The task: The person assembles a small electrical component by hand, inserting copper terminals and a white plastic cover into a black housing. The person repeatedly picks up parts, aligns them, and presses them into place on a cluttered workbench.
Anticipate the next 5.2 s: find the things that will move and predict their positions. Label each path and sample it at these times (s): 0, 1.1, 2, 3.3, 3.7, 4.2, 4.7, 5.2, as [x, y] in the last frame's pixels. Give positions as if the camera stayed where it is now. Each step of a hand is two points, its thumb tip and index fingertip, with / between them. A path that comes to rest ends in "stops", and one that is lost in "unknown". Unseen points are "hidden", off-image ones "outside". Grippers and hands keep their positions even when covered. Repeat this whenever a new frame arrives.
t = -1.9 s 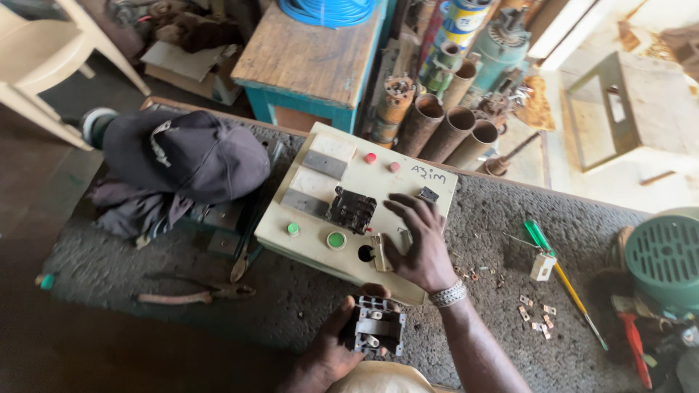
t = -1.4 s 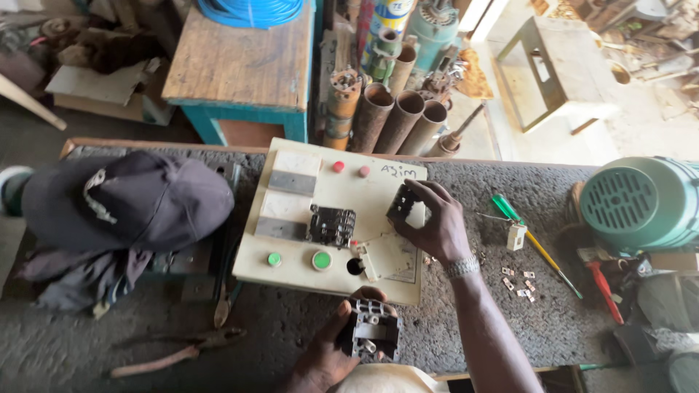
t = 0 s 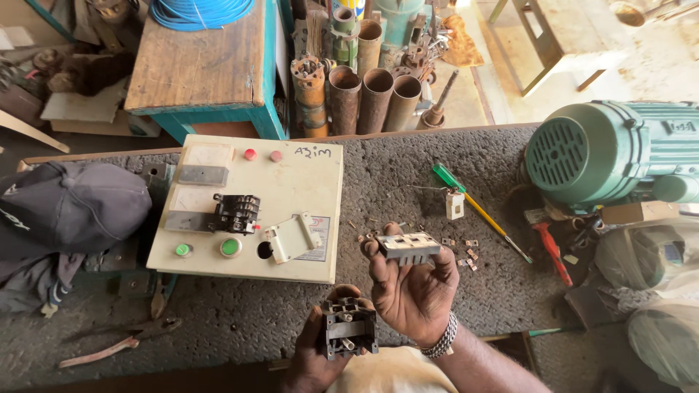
black contactor housing: [349, 327] [403, 296] [405, 294] [406, 265] [410, 255] [426, 262] [437, 269] [438, 275]
black ribbed cover with white underside: [408, 248] [475, 242] [469, 260] [450, 266] hidden hidden hidden hidden
left hand: [312, 308]/[354, 292] [375, 271]/[405, 263] [378, 267]/[416, 266] [373, 241]/[411, 236] [370, 240]/[406, 231] [382, 255]/[414, 235] [404, 267]/[424, 239] [421, 288]/[427, 232]
right hand: [441, 245]/[393, 229] [453, 265]/[479, 213] [455, 267]/[460, 248] [449, 267]/[454, 245] [415, 294]/[438, 256] [420, 291]/[451, 261] [430, 293]/[458, 269] [431, 302]/[464, 271]

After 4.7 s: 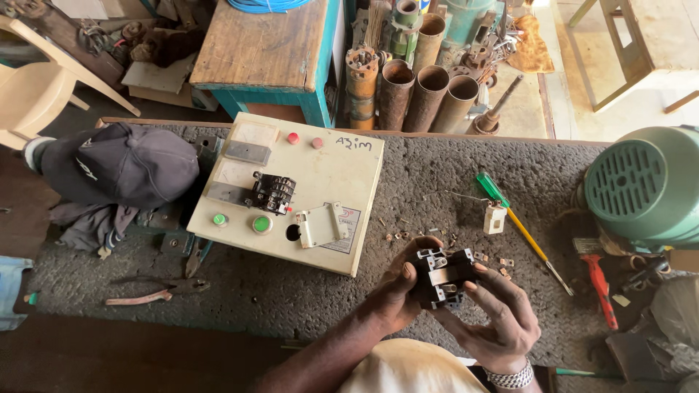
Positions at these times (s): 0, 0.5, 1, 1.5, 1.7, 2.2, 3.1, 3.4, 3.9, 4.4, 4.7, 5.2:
black contactor housing: [444, 277] [442, 284] [414, 287] [366, 350] [377, 357] [399, 358] [402, 357] [404, 354] [395, 306] [377, 279] [375, 273] [394, 298]
off-white base plate: [321, 226] [321, 226] [321, 226] [315, 233] [322, 242] [380, 229] [358, 212] [350, 213] stops
left hand: [408, 270]/[437, 245] [419, 293]/[437, 238] [398, 326]/[419, 242] outside/[370, 299] outside/[381, 307] [376, 387]/[410, 311] [377, 387]/[409, 307] [377, 385]/[411, 302] [369, 346]/[396, 275] [347, 305]/[374, 248] [346, 295]/[372, 239] [387, 361]/[412, 284]
right hand: [435, 301]/[467, 281] [433, 310]/[472, 284] [417, 326]/[453, 282] [349, 271]/[320, 219] [360, 270]/[337, 243] [408, 224]/[399, 216] [362, 197]/[367, 194] [368, 194]/[372, 188] [392, 249]/[386, 231] [398, 281]/[398, 232] [391, 295]/[427, 250] [417, 304]/[428, 276]

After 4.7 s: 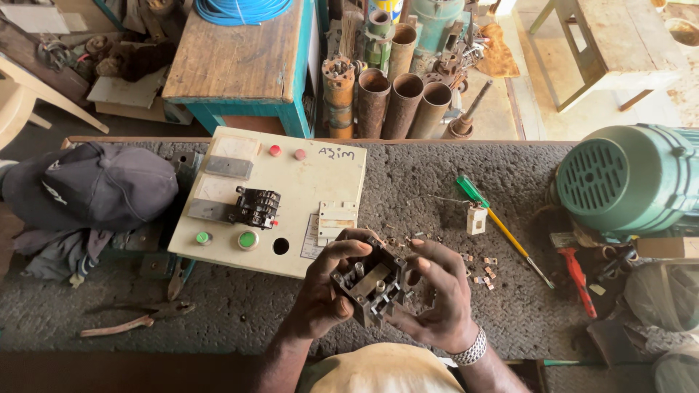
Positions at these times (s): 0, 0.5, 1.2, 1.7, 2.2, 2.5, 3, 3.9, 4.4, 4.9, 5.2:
black contactor housing: [371, 284] [391, 308] [361, 263] [355, 260] [356, 271] [362, 263] [382, 278] [410, 261] [403, 248] [407, 252] [406, 255]
left hand: [344, 309]/[366, 250] [390, 374]/[410, 293] [331, 249]/[369, 253] [321, 250]/[357, 247] [323, 255]/[365, 253] [336, 239]/[367, 247] [369, 250]/[395, 267] [430, 242]/[419, 257] [424, 252]/[408, 255] [423, 260]/[417, 261] [421, 258]/[414, 259]
right hand: [386, 305]/[421, 258] [413, 312]/[423, 284] [400, 276]/[414, 225] [403, 283]/[401, 252] [402, 289]/[399, 263] [407, 285]/[405, 258] [414, 290]/[411, 259] [439, 340]/[431, 308] [441, 349]/[431, 316] [416, 325]/[412, 307] [417, 320]/[413, 312]

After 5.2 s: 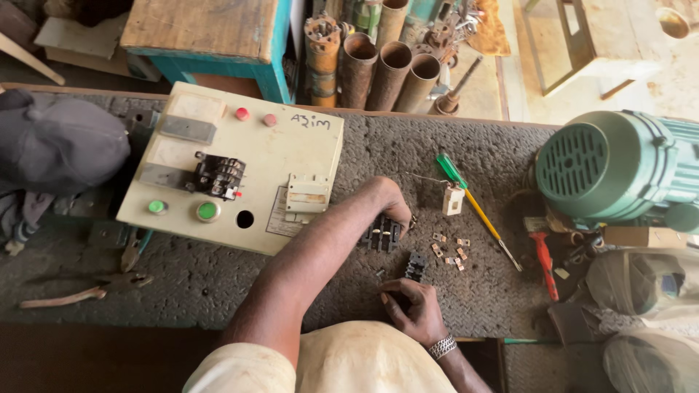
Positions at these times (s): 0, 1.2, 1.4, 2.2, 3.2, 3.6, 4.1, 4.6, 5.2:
white coil bobbin with wire: [452, 201] [456, 204] [455, 211] [463, 225] [458, 239] [466, 222] [472, 208] [464, 209] [462, 216]
right hand: [387, 297]/[384, 289] [443, 208]/[472, 195] [436, 215]/[476, 209] [441, 228]/[487, 221] [481, 255]/[451, 207] [460, 224]/[472, 200] [455, 212]/[485, 200] [454, 212]/[470, 214] [448, 221]/[470, 216]

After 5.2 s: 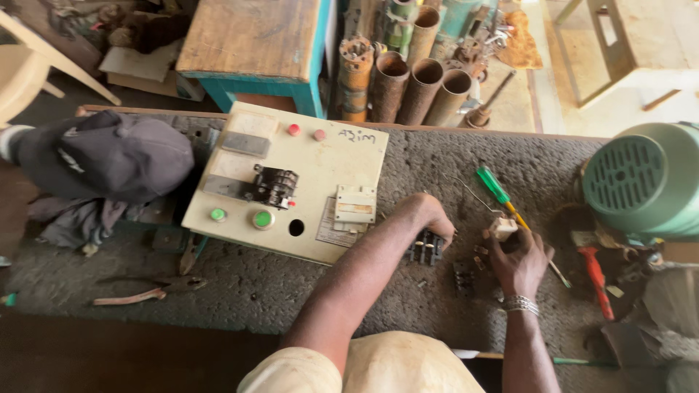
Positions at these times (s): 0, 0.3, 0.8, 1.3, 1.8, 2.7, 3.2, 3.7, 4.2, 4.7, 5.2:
black ribbed cover with white underside: [463, 277] [463, 277] [461, 275] [473, 267] [473, 273] [468, 281] [465, 288] [474, 297] [473, 301] [503, 275] [501, 280]
right hand: [486, 235]/[509, 230] [501, 239]/[520, 227] [440, 281]/[470, 260] [452, 272]/[463, 248] [477, 292]/[491, 262] [489, 298]/[481, 262] [491, 322]/[486, 286] [467, 337]/[494, 281] [465, 339]/[488, 270] [548, 280]/[475, 261] [525, 272]/[488, 268]

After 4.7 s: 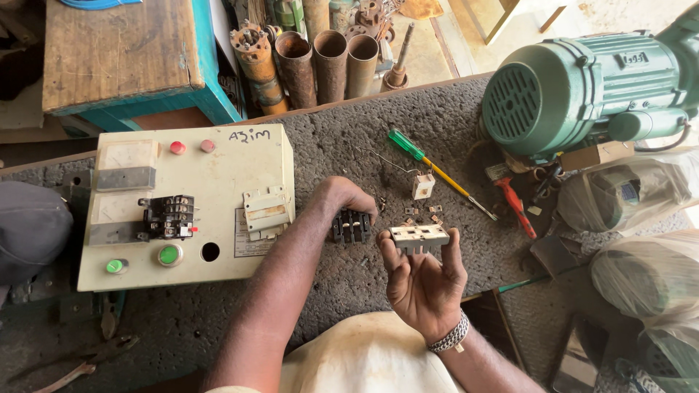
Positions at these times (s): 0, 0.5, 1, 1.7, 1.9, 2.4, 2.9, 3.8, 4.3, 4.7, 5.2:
black contactor housing: [351, 226] [350, 225] [350, 225] [350, 225] [350, 225] [347, 226] [342, 226] [335, 238] [341, 235] stops
black ribbed cover with white underside: [419, 238] [418, 243] [428, 250] [422, 276] [436, 271] [415, 274] [454, 217] [472, 218] [470, 211] stops
red-handled paintbrush: [512, 198] [512, 198] [512, 198] [512, 198] [512, 198] [512, 198] [512, 198] [512, 198] [513, 186] [485, 192] [485, 192]
left hand: [368, 221]/[361, 226] [369, 221]/[361, 225] [368, 220]/[359, 224] [367, 220]/[360, 225] [368, 220]/[360, 225] [369, 219]/[359, 225] [366, 220]/[355, 226] [362, 227]/[342, 232] [363, 224]/[347, 229] stops
right hand: [460, 230]/[392, 233] [440, 229]/[402, 236] [422, 235]/[413, 245] [437, 241]/[406, 258] [424, 240]/[422, 279] [410, 244]/[394, 278] [437, 221]/[458, 201] [460, 219]/[471, 203] [527, 214]/[533, 203] [516, 208]/[527, 205] [530, 222]/[521, 201]

